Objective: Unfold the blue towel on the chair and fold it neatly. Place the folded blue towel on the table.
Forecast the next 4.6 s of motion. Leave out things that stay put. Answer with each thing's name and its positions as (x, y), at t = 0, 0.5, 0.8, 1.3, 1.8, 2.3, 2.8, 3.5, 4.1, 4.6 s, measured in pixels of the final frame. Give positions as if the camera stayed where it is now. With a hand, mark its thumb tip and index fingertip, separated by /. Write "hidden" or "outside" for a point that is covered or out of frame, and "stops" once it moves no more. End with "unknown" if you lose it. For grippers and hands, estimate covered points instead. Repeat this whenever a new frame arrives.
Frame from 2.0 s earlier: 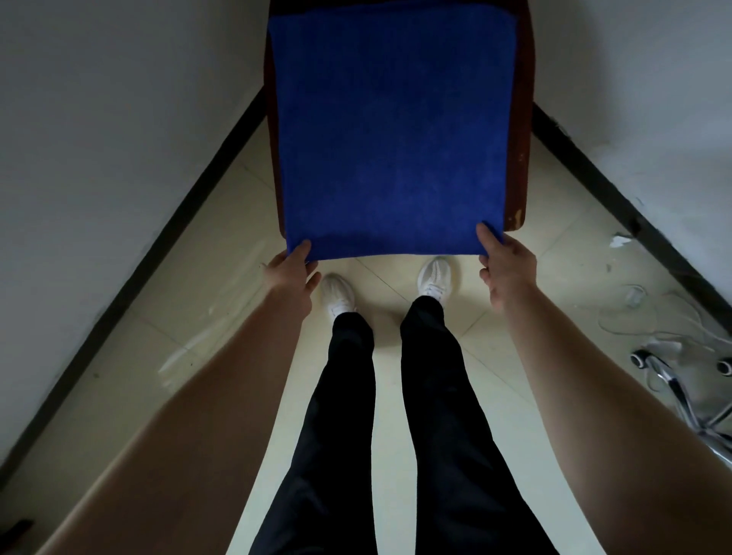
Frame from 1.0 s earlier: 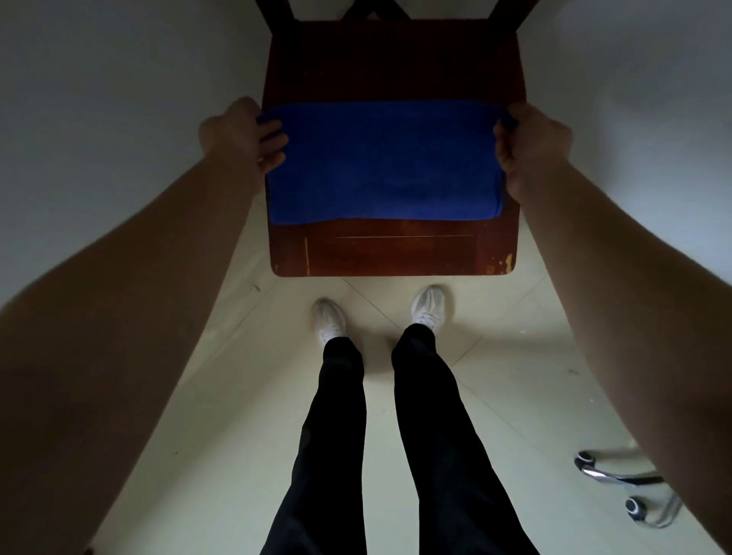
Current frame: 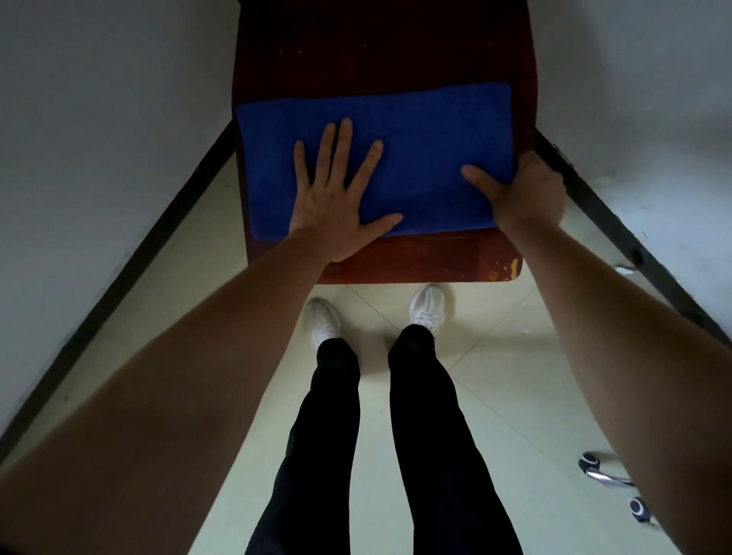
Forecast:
blue towel: (381, 161) (393, 166) (379, 164) (325, 156) (332, 171) (382, 189) outside hidden outside outside
left hand: (401, 213)/(374, 137) (408, 227)/(395, 130) (280, 104)/(253, 96) (185, 119)/(236, 150) (288, 170)/(285, 153) (325, 195)/(332, 187) unknown
right hand: (462, 163)/(508, 175) (480, 168)/(497, 177) (448, 128)/(461, 117) (264, 192)/(271, 173) (357, 159)/(371, 136) (418, 202)/(399, 182) unknown

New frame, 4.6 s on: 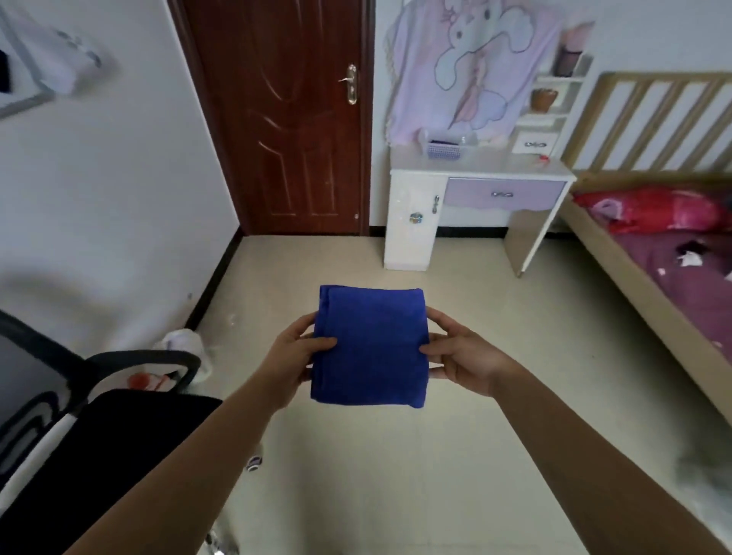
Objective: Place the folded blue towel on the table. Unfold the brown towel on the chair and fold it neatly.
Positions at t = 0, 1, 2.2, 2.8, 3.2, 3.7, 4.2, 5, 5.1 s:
blue towel: (371, 346) (482, 132) (453, 121) (449, 129) (454, 124) (454, 124) (454, 124) hidden hidden
left hand: (336, 342)/(332, 313) (457, 147)/(453, 140) (436, 134)/(434, 132) (440, 149)/(440, 140) (442, 137)/(443, 131) (472, 85)/(475, 76) (571, 65)/(586, 47) outside outside
right hand: (424, 355)/(413, 311) (496, 155)/(497, 140) (463, 137)/(456, 133) (452, 148)/(455, 141) (457, 141)/(458, 133) (496, 94)/(508, 82) (595, 81)/(624, 61) outside outside

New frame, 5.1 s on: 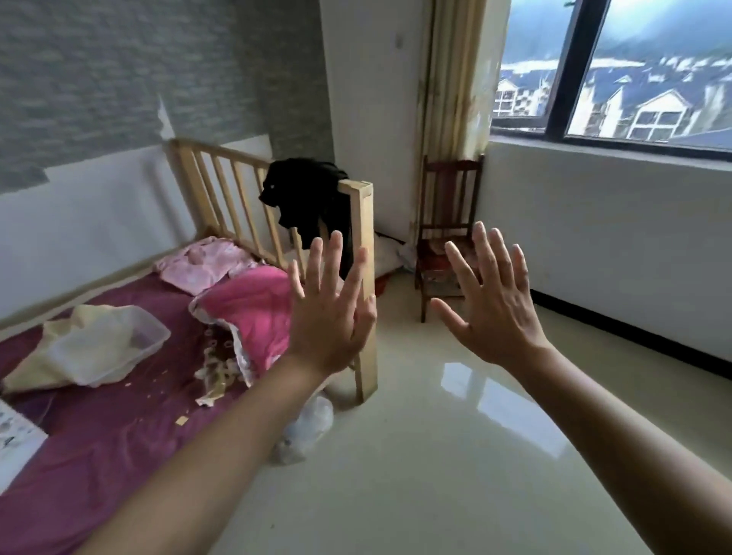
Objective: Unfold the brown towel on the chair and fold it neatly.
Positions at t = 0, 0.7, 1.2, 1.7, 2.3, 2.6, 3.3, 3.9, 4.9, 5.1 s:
brown towel: (455, 254) (455, 254) (455, 254) (455, 254) (455, 254) (455, 254) (452, 253) (455, 212) (455, 165) (458, 167)
left hand: (366, 297)/(359, 249) (482, 179)/(478, 160) (481, 159)/(475, 146) (476, 156)/(470, 149) (464, 200)/(454, 196) (465, 237)/(455, 242) (450, 262)/(448, 263) (432, 206)/(430, 207) (433, 134)/(432, 133) (431, 134)/(433, 132)
right hand: (437, 299)/(455, 243) (521, 184)/(539, 159) (514, 161)/(524, 144) (506, 162)/(514, 148) (493, 200)/(495, 193) (486, 233)/(491, 230) (481, 252)/(483, 257) (476, 196)/(476, 196) (486, 133)/(484, 132) (490, 132)/(485, 131)

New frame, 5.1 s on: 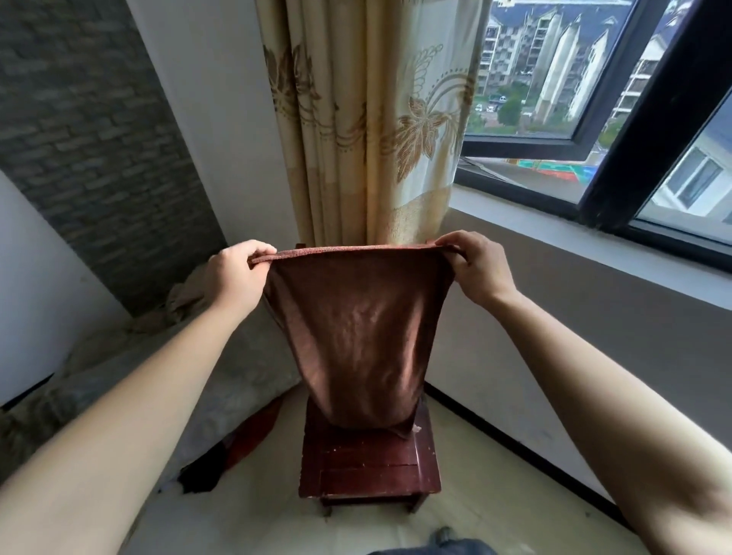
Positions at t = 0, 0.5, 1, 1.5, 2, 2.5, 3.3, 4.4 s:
brown towel: (361, 332) (363, 300) (364, 322) (370, 473) (374, 522) (363, 436) (362, 438) (364, 418)
left hand: (264, 259)/(273, 252) (277, 215)/(283, 205) (270, 277)/(282, 279) (283, 523)/(298, 530) outside (304, 430)/(312, 425) (338, 415)/(336, 396) (317, 376)/(317, 373)
right hand: (449, 252)/(437, 245) (453, 207)/(443, 200) (470, 281)/(456, 281) (470, 514)/(459, 516) outside (421, 426)/(415, 420) (384, 416)/(386, 399) (411, 372)/(415, 368)

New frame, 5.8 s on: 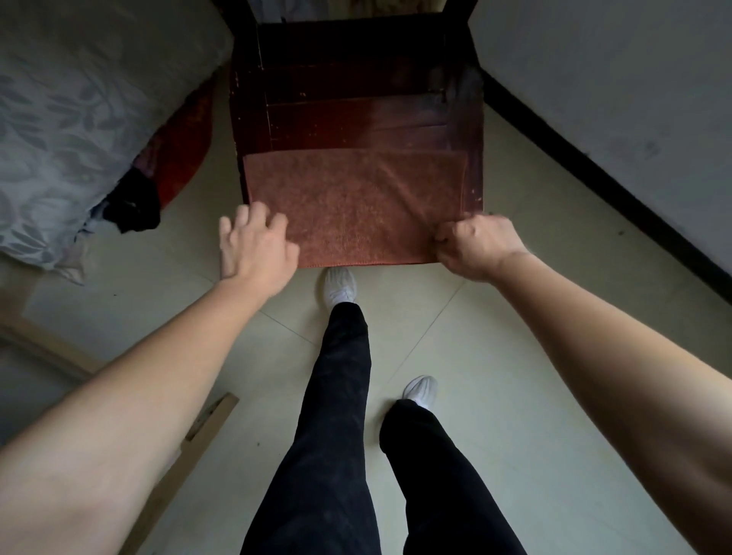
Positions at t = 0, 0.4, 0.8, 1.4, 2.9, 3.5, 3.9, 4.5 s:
brown towel: (359, 206) (361, 206) (372, 139) (366, 173) (319, 180) (309, 185) (305, 183) (304, 191)
left hand: (286, 240)/(278, 222) (366, 252)/(360, 154) (372, 191)/(362, 80) (379, 224)/(357, 120) (275, 143)/(244, 116) (262, 144)/(247, 155) (267, 158)/(259, 165) (282, 210)/(244, 178)
right hand: (443, 246)/(440, 236) (424, 186)/(435, 148) (451, 100)/(458, 100) (426, 172)/(436, 178) (350, 179)/(368, 161) (336, 203)/(362, 183) (346, 208)/(361, 191) (339, 225)/(359, 177)

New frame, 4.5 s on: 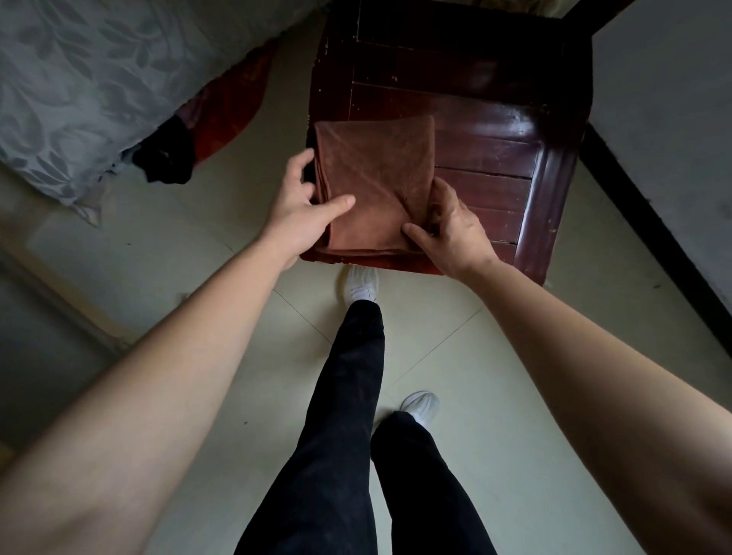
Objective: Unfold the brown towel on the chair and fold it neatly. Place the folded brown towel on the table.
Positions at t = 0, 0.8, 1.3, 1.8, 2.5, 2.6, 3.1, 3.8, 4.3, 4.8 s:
brown towel: (375, 185) (388, 201) outside hidden hidden hidden hidden outside outside outside
left hand: (350, 202)/(314, 158) (368, 207)/(357, 181) (667, 382)/outside unknown
right hand: (405, 230)/(435, 182) (427, 215)/(425, 173) outside unknown

